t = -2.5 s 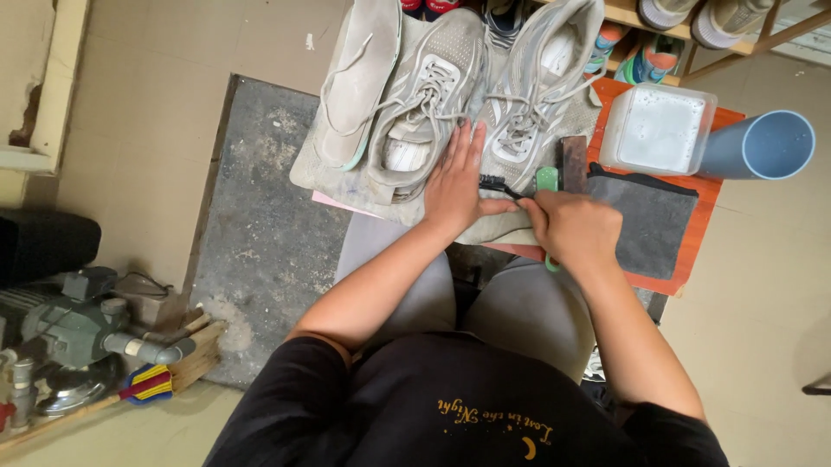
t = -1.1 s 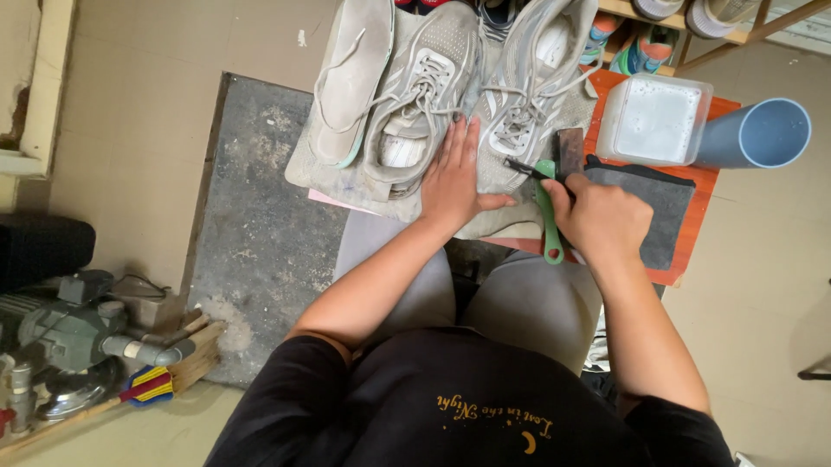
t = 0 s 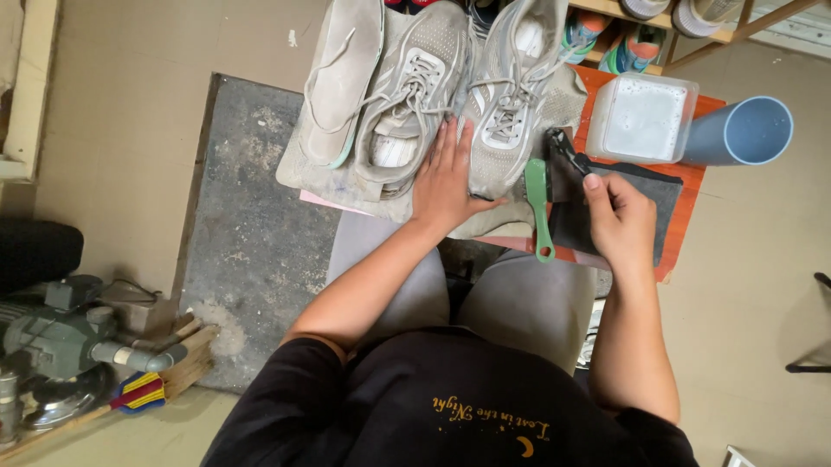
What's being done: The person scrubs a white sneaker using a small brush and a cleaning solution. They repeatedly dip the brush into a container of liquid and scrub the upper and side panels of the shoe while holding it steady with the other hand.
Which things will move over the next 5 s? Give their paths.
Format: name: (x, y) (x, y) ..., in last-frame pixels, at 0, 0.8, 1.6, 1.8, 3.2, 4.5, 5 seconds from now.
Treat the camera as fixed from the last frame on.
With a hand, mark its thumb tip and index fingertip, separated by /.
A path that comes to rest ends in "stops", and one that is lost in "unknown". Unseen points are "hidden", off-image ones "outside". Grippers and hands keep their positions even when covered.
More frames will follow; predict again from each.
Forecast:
white sneaker: (514, 91) (502, 67) (525, 161) (510, 171) (485, 187) (492, 201) (489, 203)
small black brush: (575, 161) (612, 104) (628, 242) (581, 261) (648, 137) (564, 132) (597, 104)
left hand: (503, 205)/(466, 123) (472, 155)/(443, 125) (491, 135)/(485, 9) (515, 136)/(509, 30) (504, 136)/(513, 113) (516, 178)/(537, 95) (506, 180)/(530, 104)
right hand: (593, 179)/(586, 198) (571, 131)/(589, 108) (557, 210)/(577, 259) (520, 230)/(547, 272) (662, 161)/(660, 151) (562, 134)/(590, 115) (593, 110)/(621, 87)

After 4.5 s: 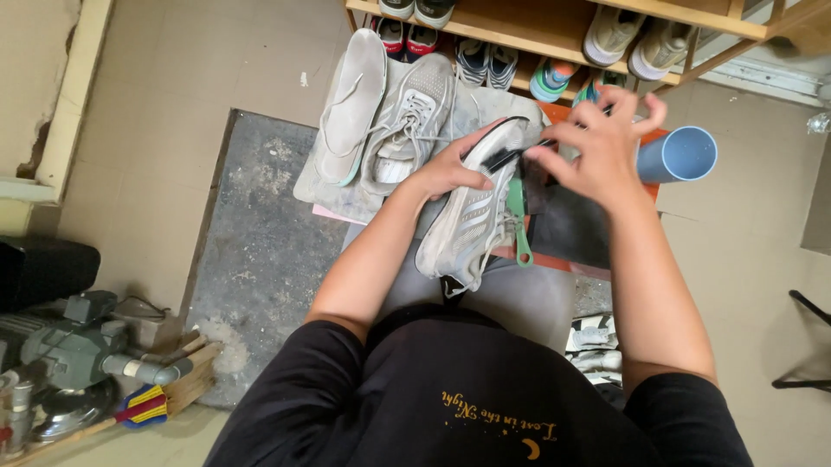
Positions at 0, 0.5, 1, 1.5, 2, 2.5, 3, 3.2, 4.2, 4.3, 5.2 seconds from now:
white sneaker: (473, 208) (471, 210) (468, 216) (473, 214) (472, 220) (468, 225) (469, 223) (464, 226) (469, 216) stops
small black brush: (526, 149) (549, 127) (539, 140) (521, 158) (561, 137) (531, 164) (562, 138) (524, 163) (517, 163) (547, 136) (519, 158)
left hand: (491, 187)/(506, 121) (484, 190)/(502, 129) (493, 202)/(509, 137) (492, 192)/(506, 136) (489, 193)/(502, 144) (487, 199)/(520, 137) (490, 183)/(506, 160) (490, 162)/(507, 160) (494, 148)/(512, 120) (491, 146)/(509, 119) (487, 144)/(500, 116)
right hand: (524, 150)/(546, 136) (545, 131)/(567, 114) (539, 139)/(562, 131) (511, 154)/(538, 149) (558, 135)/(584, 133) (517, 168)/(543, 158) (555, 125)/(577, 139) (516, 156)/(539, 153) (499, 160)/(527, 169) (536, 129)/(562, 145) (501, 151)/(529, 166)

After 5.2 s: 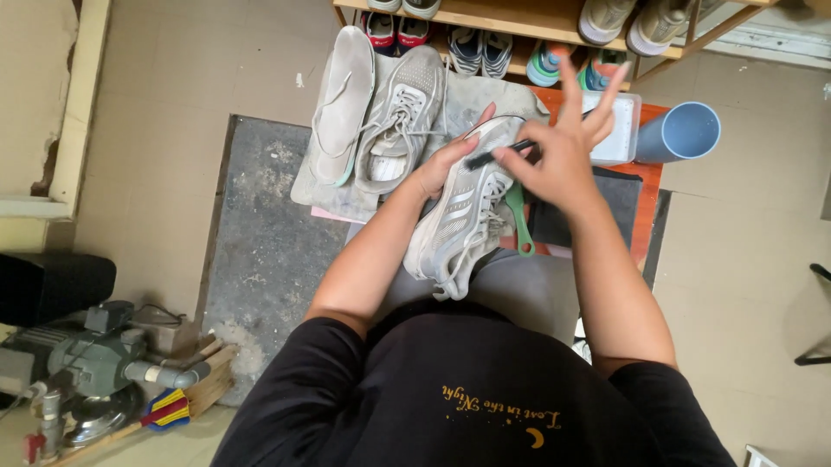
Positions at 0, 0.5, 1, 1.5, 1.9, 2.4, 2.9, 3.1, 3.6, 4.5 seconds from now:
small black brush: (512, 149) (528, 140) (505, 164) (538, 130) (534, 140) (516, 154) (522, 139) (506, 147) (511, 129) (496, 126)
left hand: (479, 137)/(493, 107) (476, 133)/(491, 106) (481, 139)/(494, 105) (479, 138)/(491, 107) (480, 135)/(496, 108) (482, 134)/(507, 97) (480, 164)/(473, 95) (495, 180)/(469, 98) (475, 154)/(474, 108) (478, 152)/(474, 101)
right hand: (492, 144)/(522, 157) (510, 135)/(538, 143) (486, 162)/(509, 165) (525, 119)/(550, 131) (514, 133)/(547, 133) (496, 150)/(525, 150) (503, 135)/(529, 146) (490, 146)/(516, 148) (492, 132)/(513, 122) (477, 126)/(509, 129)

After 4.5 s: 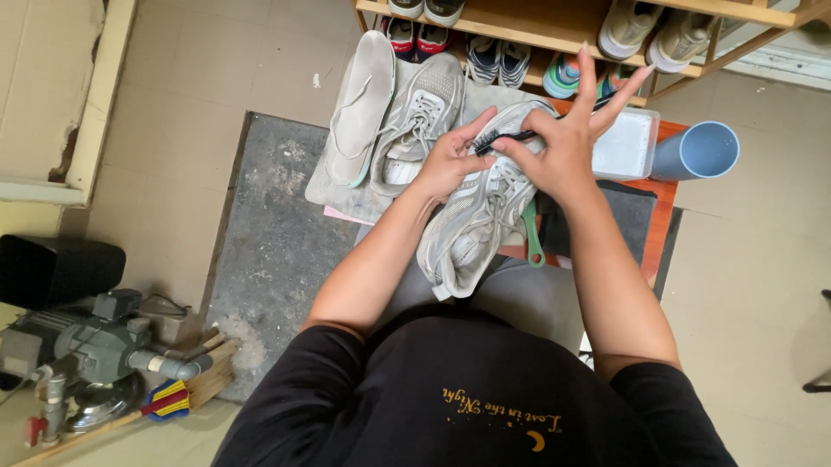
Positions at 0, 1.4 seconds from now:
right hand: (498, 135)/(528, 140) (502, 123)/(540, 129)

